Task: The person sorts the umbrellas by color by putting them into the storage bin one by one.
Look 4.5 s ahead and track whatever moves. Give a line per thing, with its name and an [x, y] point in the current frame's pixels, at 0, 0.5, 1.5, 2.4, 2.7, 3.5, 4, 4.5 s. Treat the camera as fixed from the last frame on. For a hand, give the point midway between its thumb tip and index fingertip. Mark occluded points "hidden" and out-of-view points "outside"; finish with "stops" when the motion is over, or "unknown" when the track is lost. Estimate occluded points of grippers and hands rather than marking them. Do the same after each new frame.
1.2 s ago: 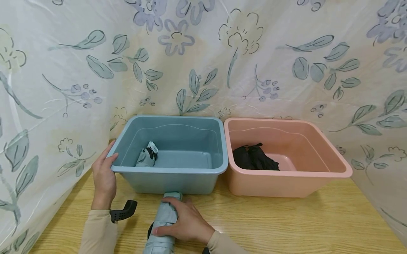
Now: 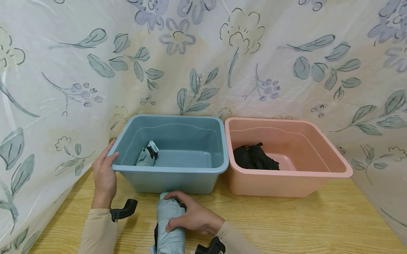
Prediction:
light blue folded umbrella: [170, 227] [175, 230] [184, 190] [167, 138] [161, 145] [161, 152] [160, 156] [160, 156]
right hand: [165, 214] [167, 215] [174, 173] [162, 126] [154, 135] [155, 147] [153, 147] [153, 143]

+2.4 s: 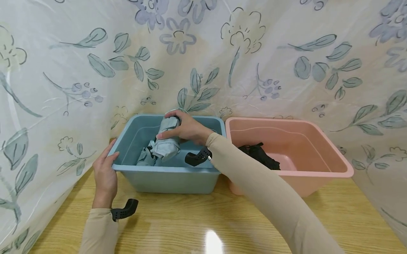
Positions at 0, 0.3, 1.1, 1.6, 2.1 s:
light blue folded umbrella: [167, 138] [161, 145] [162, 152] [160, 156] [160, 156]
right hand: [162, 126] [155, 135] [155, 147] [154, 148] [153, 143]

